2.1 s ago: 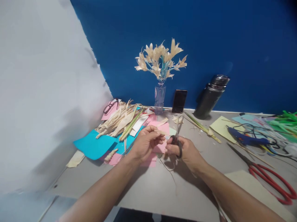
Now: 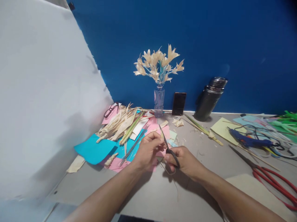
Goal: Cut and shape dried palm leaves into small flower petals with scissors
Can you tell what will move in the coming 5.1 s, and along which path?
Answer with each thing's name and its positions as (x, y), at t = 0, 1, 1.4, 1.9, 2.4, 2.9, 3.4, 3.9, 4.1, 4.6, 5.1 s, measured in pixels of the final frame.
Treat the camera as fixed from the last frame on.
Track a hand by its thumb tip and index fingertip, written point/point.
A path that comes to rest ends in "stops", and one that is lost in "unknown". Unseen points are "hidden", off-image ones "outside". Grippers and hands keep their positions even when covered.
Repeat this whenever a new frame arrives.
small black-handled scissors: (168, 148) (186, 137) (194, 135) (191, 138) (187, 136) (190, 136) (186, 136) (186, 133) (207, 122) (220, 121) (195, 124)
small dried leaf petal: (163, 142) (173, 149) (175, 151) (174, 153) (174, 149) (174, 147) (170, 143) (172, 143) (169, 136) hidden hidden
left hand: (165, 141)/(161, 142) (174, 148)/(170, 150) (170, 150)/(169, 153) (173, 151)/(169, 155) (175, 150)/(170, 153) (173, 149)/(171, 152) (174, 145)/(169, 145) (174, 142)/(169, 143) (172, 135)/(169, 133) (176, 119)/(177, 118) (154, 128)/(154, 129)
right hand: (163, 156)/(171, 166) (173, 150)/(177, 145) (179, 151)/(180, 147) (176, 153)/(179, 148) (173, 152)/(178, 147) (177, 147)/(180, 144) (173, 145)/(176, 141) (176, 140)/(179, 137) (193, 126)/(194, 127) (208, 117)/(206, 119) (189, 128)/(194, 134)

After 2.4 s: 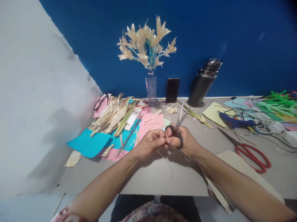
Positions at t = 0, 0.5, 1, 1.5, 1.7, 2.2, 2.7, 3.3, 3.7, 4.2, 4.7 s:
small black-handled scissors: (178, 126) (181, 125) (178, 125) (177, 122) (198, 110) (210, 108) (187, 112) (187, 113) (181, 122) (165, 136) (164, 140)
small dried leaf petal: (166, 139) (166, 137) (162, 133) (165, 132) (162, 125) hidden hidden hidden hidden hidden hidden
wide dried palm leaf strip: (155, 115) (155, 115) (155, 115) (155, 115) (155, 115) (155, 115) (155, 115) (169, 115) (167, 131) (165, 125) (162, 127)
left hand: (167, 140)/(162, 142) (165, 139)/(163, 141) (166, 135)/(161, 135) (166, 132)/(162, 132) (165, 124)/(161, 123) (169, 108)/(170, 107) (148, 119)/(148, 120) (157, 121)/(157, 123) (169, 134)/(167, 140) (164, 138)/(163, 140) (163, 141)/(164, 147)
right hand: (165, 142)/(170, 137) (169, 137)/(171, 133) (165, 134)/(168, 130) (168, 130)/(171, 127) (184, 115)/(185, 116) (199, 105)/(198, 107) (181, 116)/(186, 121) (180, 116)/(178, 118) (174, 131)/(174, 128) (163, 147)/(164, 145) (165, 156)/(166, 151)

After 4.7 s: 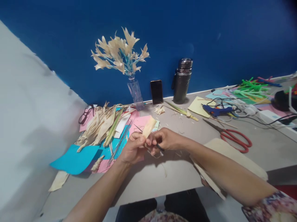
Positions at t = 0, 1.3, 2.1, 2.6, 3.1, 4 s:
wide dried palm leaf strip: (148, 128) (156, 128) (155, 130) (153, 128) (156, 136) (152, 127)
left hand: (145, 140)/(148, 145) (156, 135)/(155, 138) (154, 135)/(150, 142) (153, 132)/(148, 137) (156, 138)/(151, 141) (149, 133)/(145, 137)
right hand: (153, 155)/(154, 151) (152, 135)/(156, 131) (156, 134)/(162, 129) (159, 121)/(156, 119) (151, 138)/(153, 136) (156, 124)/(153, 128)

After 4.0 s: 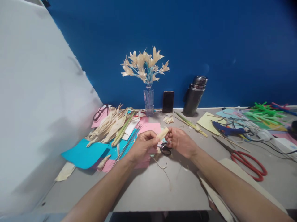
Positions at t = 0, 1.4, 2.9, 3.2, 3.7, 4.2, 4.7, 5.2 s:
wide dried palm leaf strip: (162, 134) (161, 139) (164, 134) (163, 137) (161, 145) (162, 146) (160, 144) (166, 140)
left hand: (161, 140)/(156, 143) (164, 145)/(160, 149) (154, 135)/(150, 138) (150, 143)/(148, 146) (161, 149)/(161, 153) (159, 151)/(158, 157) (160, 149)/(159, 153) (164, 146)/(163, 149)
right hand: (169, 132)/(165, 135) (166, 143)/(169, 146) (169, 141)/(168, 143) (168, 145)/(166, 146) (163, 145)/(162, 145) (170, 141)/(170, 145) (162, 143)/(164, 145) (170, 133)/(170, 146)

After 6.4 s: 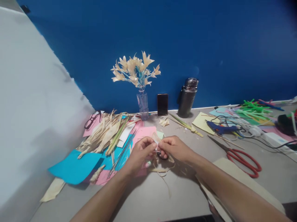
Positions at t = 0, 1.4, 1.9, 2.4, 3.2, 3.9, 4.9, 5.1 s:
wide dried palm leaf strip: (156, 139) (160, 159) (164, 160) (165, 165) (159, 154) (160, 155) (161, 159) (161, 154)
left hand: (158, 144)/(155, 148) (153, 149)/(158, 156) (157, 153)/(159, 158) (160, 159)/(160, 163) (164, 157)/(163, 158) (163, 158)/(164, 161) (165, 159)/(160, 161) (159, 155)/(161, 157)
right hand: (158, 143)/(160, 152) (168, 161)/(171, 162) (171, 164)/(175, 164) (173, 166)/(177, 169) (167, 157)/(169, 159) (168, 159)/(171, 161) (165, 164)/(167, 165) (166, 159)/(169, 161)

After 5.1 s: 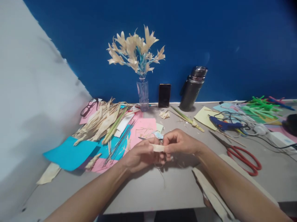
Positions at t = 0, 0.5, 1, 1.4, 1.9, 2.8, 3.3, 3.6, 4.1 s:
small black-handled scissors: (148, 139) (148, 139) (148, 139) (148, 139) (148, 139) (159, 130) (156, 137) (157, 137) (158, 139)
wide dried palm leaf strip: (158, 148) (158, 151) (161, 150) (158, 143) (157, 130) (144, 121) (149, 123) (150, 123) (150, 125)
left hand: (156, 149)/(159, 151) (152, 146)/(158, 151) (148, 144)/(155, 148) (151, 143)/(150, 146) (159, 141)/(156, 142) (143, 128)/(141, 132) (146, 131)/(144, 133) (146, 132)/(146, 132) (138, 124)/(142, 127)
right hand: (164, 154)/(166, 156) (165, 156)/(168, 158) (168, 153)/(170, 154) (166, 143)/(168, 145) (159, 136)/(159, 137) (161, 140)/(163, 137) (158, 147)/(163, 145) (159, 146)/(164, 145) (160, 146)/(169, 146)

